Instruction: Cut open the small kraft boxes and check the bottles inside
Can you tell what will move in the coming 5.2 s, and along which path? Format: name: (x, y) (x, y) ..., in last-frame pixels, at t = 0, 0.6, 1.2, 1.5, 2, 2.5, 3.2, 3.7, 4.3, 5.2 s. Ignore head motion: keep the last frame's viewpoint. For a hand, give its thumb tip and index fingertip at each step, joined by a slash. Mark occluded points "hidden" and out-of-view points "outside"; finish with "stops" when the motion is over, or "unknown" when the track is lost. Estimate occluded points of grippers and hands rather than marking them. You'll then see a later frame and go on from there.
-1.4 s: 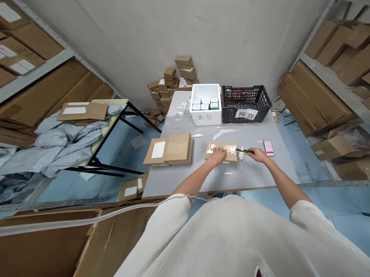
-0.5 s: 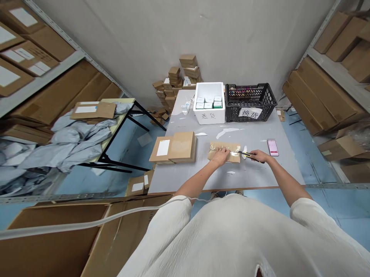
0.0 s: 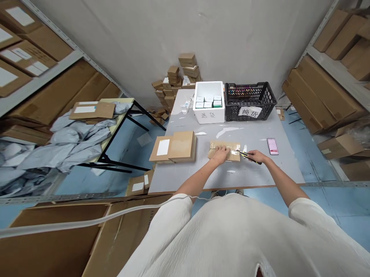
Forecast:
black and yellow utility knife: (247, 155) (248, 150) (245, 153) (245, 152) (248, 149) (245, 144) (233, 143) (235, 149) (242, 144) (249, 149)
left hand: (227, 159)/(229, 152) (226, 149)/(228, 144) (226, 148)/(229, 139) (226, 147)/(229, 140) (225, 148)/(229, 140) (227, 149)/(228, 143) (222, 157)/(223, 152) (221, 150)/(223, 149) (234, 160)/(231, 144) (227, 159)/(233, 151)
right hand: (245, 156)/(248, 159) (250, 151)/(249, 153) (247, 156)/(245, 151) (246, 154)/(244, 151) (248, 152)/(247, 148) (246, 148)/(246, 145) (235, 146)/(235, 144) (235, 152)/(237, 150) (241, 147)/(242, 146) (250, 151)/(249, 151)

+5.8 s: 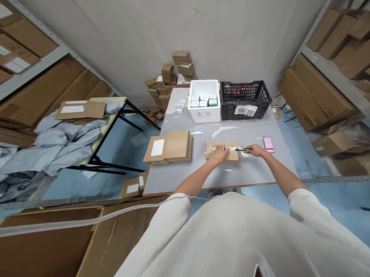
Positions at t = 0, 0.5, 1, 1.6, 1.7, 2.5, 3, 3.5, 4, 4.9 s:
small kraft box: (223, 151) (223, 151) (223, 151) (223, 151) (223, 151) (223, 151) (223, 151) (223, 151) (223, 151) (231, 151)
black and yellow utility knife: (244, 150) (246, 154) (245, 156) (247, 154) (247, 154) (254, 149) (259, 145) (258, 144) (257, 142) (257, 148)
left hand: (222, 160)/(229, 152) (223, 161)/(229, 153) (223, 160)/(229, 152) (227, 153)/(226, 141) (228, 153)/(226, 142) (237, 146)/(234, 140) (238, 147)/(234, 141) (238, 146)/(235, 139) (237, 145)/(234, 139) (217, 154)/(215, 148)
right hand: (246, 151)/(246, 153) (245, 156)/(249, 158) (244, 156)/(248, 158) (247, 155)/(245, 154) (248, 156)/(246, 153) (256, 152)/(253, 147) (262, 149)/(260, 145) unknown

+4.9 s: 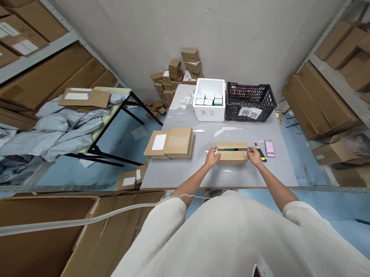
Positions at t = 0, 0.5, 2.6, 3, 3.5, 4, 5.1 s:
green and white product carton: hidden (229, 152) (229, 152) (229, 152) (223, 152) (222, 153) (220, 149)
left hand: (219, 154)/(218, 148) (219, 156)/(218, 149) (220, 165)/(221, 144) (219, 165)/(219, 145) (218, 164)/(218, 144) (218, 165)/(217, 143) (214, 164)/(214, 142)
right hand: (248, 151)/(247, 148) (244, 143)/(241, 141) unknown

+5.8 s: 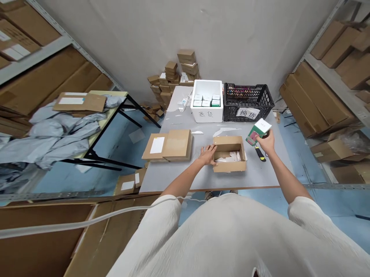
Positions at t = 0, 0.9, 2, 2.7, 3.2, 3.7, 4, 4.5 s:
small kraft box: (229, 154) (230, 154) (224, 149) (213, 132) stops
green and white product carton: (258, 132) (259, 150) (257, 149) (257, 149) (257, 149) (256, 150) (250, 149) (230, 157)
left hand: (216, 166)/(218, 146) (218, 165)/(220, 147) (210, 166)/(212, 151) (199, 141)/(202, 134) (196, 146)/(195, 141) (219, 147)/(221, 141) (233, 158)/(237, 152) (230, 164)/(228, 152)
right hand: (256, 135)/(263, 129) (259, 152)/(270, 145) (235, 158)/(235, 149) (224, 135)/(225, 131) (235, 131)/(234, 131) (254, 150)/(262, 141) (250, 150)/(255, 139) (230, 159)/(231, 149)

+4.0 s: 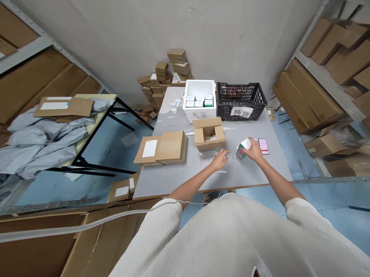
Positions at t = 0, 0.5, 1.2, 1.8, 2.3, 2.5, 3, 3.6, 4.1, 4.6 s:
green and white product carton: (244, 148) (225, 158) (224, 160) (223, 162) (222, 162) (222, 162) (224, 160) (222, 161) stops
left hand: (227, 158)/(230, 153) (224, 165)/(222, 153) (224, 165)/(222, 153) (222, 168)/(221, 152) (222, 167)/(220, 150) (221, 167)/(219, 150) (221, 167)/(221, 153) (220, 166)/(223, 155) (223, 168)/(226, 160) (221, 167)/(220, 162)
right hand: (244, 149)/(249, 138) (224, 159)/(225, 149) (228, 160)/(225, 153) (226, 165)/(225, 160) (226, 165)/(222, 156) (227, 162)/(224, 158) (228, 153)/(226, 150) (225, 161)/(224, 153) (231, 158)/(226, 152) (229, 160)/(224, 158)

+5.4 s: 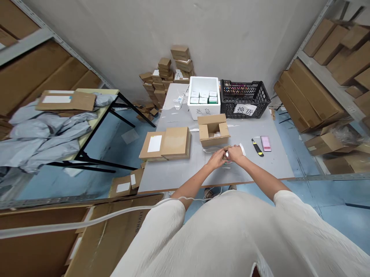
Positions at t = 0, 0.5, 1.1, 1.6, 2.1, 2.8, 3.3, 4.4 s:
light green bottle: (227, 155) (227, 155) (232, 146) (231, 139) stops
left hand: (227, 161)/(225, 158) (226, 161)/(227, 148) (228, 160)/(226, 144) (233, 148)/(229, 139) (230, 140)/(226, 133) stops
right hand: (228, 158)/(227, 152) (229, 158)/(228, 151) (236, 142)/(236, 136) (235, 130)/(238, 124) (231, 139)/(228, 137) (231, 140)/(231, 136) stops

